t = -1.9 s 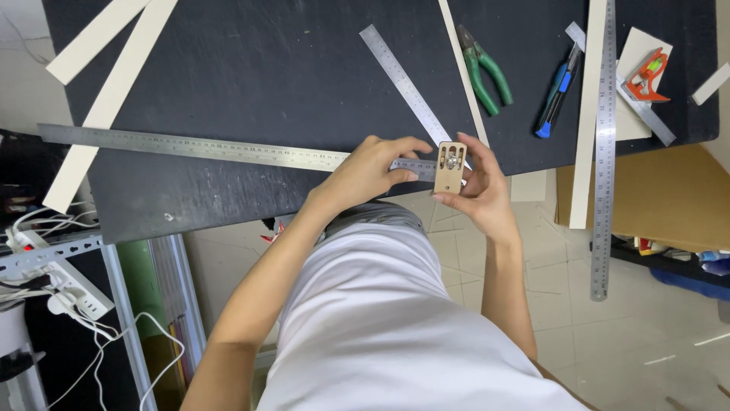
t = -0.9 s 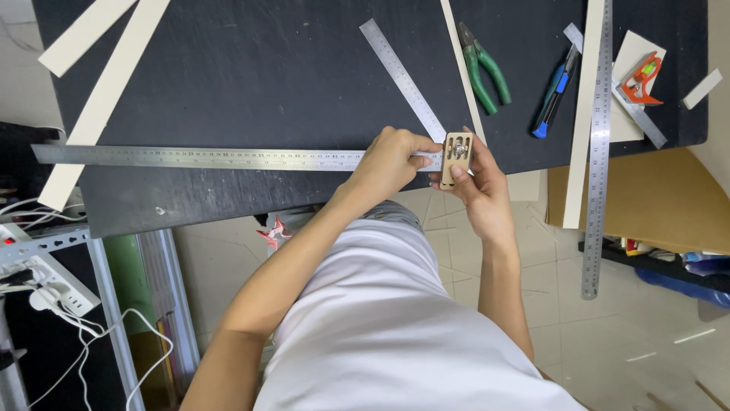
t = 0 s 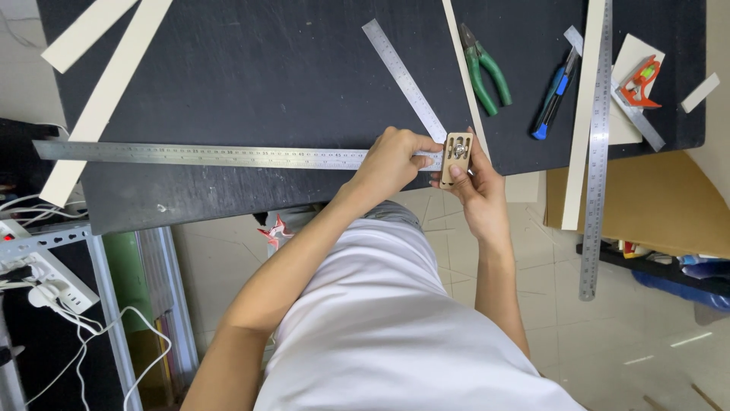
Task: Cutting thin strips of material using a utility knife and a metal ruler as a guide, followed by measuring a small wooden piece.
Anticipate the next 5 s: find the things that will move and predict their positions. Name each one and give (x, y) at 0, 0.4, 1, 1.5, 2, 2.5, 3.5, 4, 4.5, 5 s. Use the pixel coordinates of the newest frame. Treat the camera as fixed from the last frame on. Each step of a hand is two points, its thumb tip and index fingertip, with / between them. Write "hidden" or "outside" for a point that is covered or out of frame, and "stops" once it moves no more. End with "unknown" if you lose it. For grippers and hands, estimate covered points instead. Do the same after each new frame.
right hand: (455, 167)/(468, 131) (451, 168)/(462, 133) (451, 163)/(463, 129) (451, 163)/(462, 130) (450, 167)/(461, 132) (448, 168)/(460, 135) (448, 168)/(458, 133) (445, 168)/(460, 132) (433, 192)/(459, 129) (439, 186)/(469, 122)

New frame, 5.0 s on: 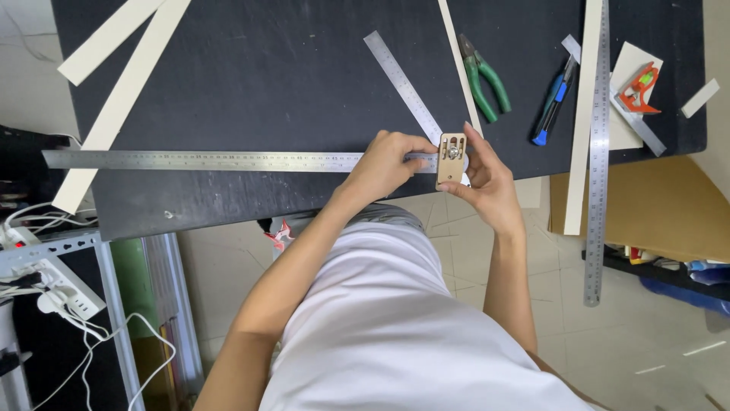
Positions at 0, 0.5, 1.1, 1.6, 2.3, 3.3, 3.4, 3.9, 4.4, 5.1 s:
left hand: (424, 164)/(438, 153) (422, 163)/(439, 150) (422, 165)/(442, 152) (423, 167)/(441, 154) (424, 167)/(441, 156) (422, 158)/(444, 133) (423, 155)/(445, 134) (434, 168)/(446, 135) (444, 175)/(446, 142) (442, 170)/(440, 136)
right hand: (439, 189)/(467, 125) (445, 191)/(474, 129) (445, 193)/(475, 132) (445, 194)/(476, 133) (446, 193)/(476, 134) (442, 190)/(470, 133) (441, 190)/(468, 134) (441, 192)/(468, 135) (439, 195)/(468, 138) (443, 158)/(442, 149)

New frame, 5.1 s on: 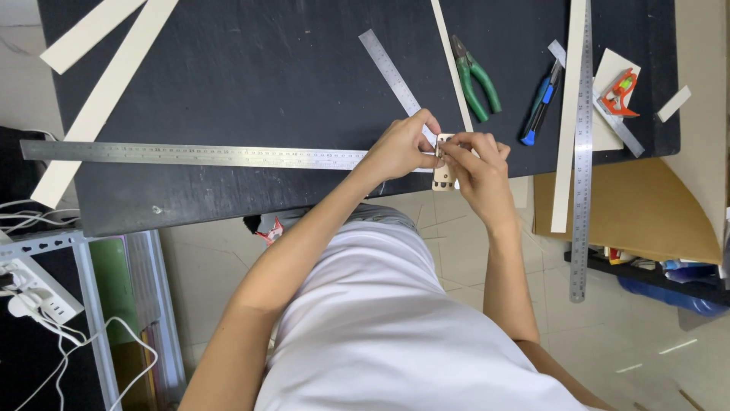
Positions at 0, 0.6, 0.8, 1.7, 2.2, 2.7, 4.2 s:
long steel ruler: (237, 156) (237, 155) (236, 155) (250, 159) (248, 156) (254, 147) (232, 148)
small slotted wooden block with metal screw: (446, 162) (443, 160) (441, 162) (433, 168) (425, 162) (429, 143) (449, 143)
left hand: (440, 168)/(438, 135) (436, 164)/(434, 131) (433, 165)/(432, 132) (421, 176)/(428, 135) (408, 159)/(420, 130) (413, 143)/(429, 113) (428, 140)/(443, 118)
right hand: (443, 155)/(442, 146) (444, 153)/(442, 142) (439, 155)/(444, 149) (427, 155)/(435, 146) (416, 138)/(431, 146) (445, 161)/(437, 148) (446, 162)/(442, 153)

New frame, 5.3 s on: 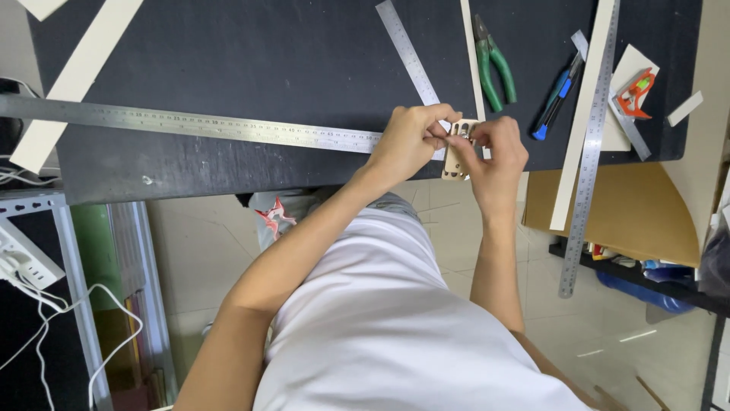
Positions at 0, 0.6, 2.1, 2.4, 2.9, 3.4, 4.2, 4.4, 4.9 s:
right hand: (450, 136)/(471, 140) (444, 146)/(468, 148) (454, 174)/(447, 185) (446, 177)/(449, 163) (450, 169)/(452, 160) (451, 176)/(463, 150) (498, 153)/(483, 122) (466, 154)/(478, 114) (475, 151)/(490, 112)

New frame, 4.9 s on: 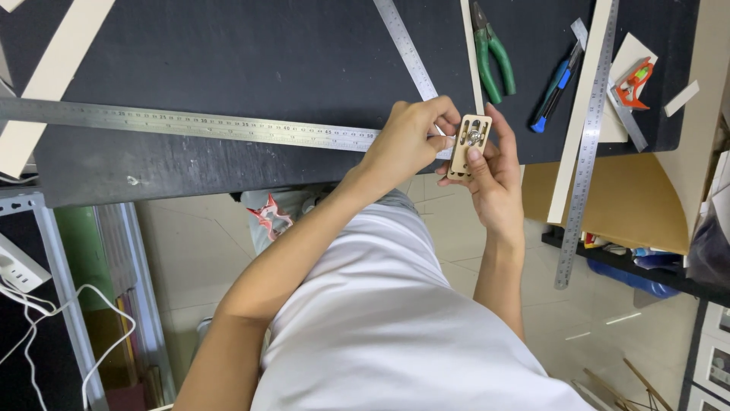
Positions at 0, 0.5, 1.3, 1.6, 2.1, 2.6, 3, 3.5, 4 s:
left hand: (450, 140)/(461, 121) (453, 138)/(462, 141) (453, 135)/(464, 138) (450, 142)/(458, 143) (444, 147)/(457, 143) (446, 143)/(459, 138) (443, 147)/(465, 108) (431, 155)/(458, 103) (435, 160)/(460, 105)
right hand: (474, 149)/(489, 108) (479, 148)/(491, 108) (489, 140)/(497, 104) (459, 142)/(483, 130) (468, 144)/(463, 145) (461, 156)/(475, 115) (462, 152)/(469, 113) stops

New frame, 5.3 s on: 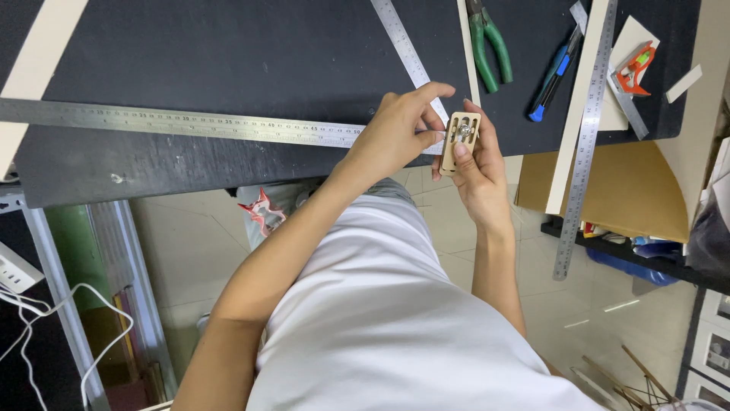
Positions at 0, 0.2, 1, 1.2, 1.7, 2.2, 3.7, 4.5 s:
left hand: (435, 138)/(456, 94) (436, 137)/(455, 92) (437, 136)/(457, 90) (435, 136)/(456, 90) (435, 136)/(454, 93) (429, 129)/(455, 90) (446, 134)/(448, 94) (444, 137)/(430, 101)
right hand: (458, 142)/(468, 102) (460, 141)/(471, 100) (459, 139)/(472, 98) (460, 140)/(472, 99) (459, 140)/(473, 98) (459, 139)/(472, 97) (452, 137)/(468, 95) (458, 129)/(461, 119)

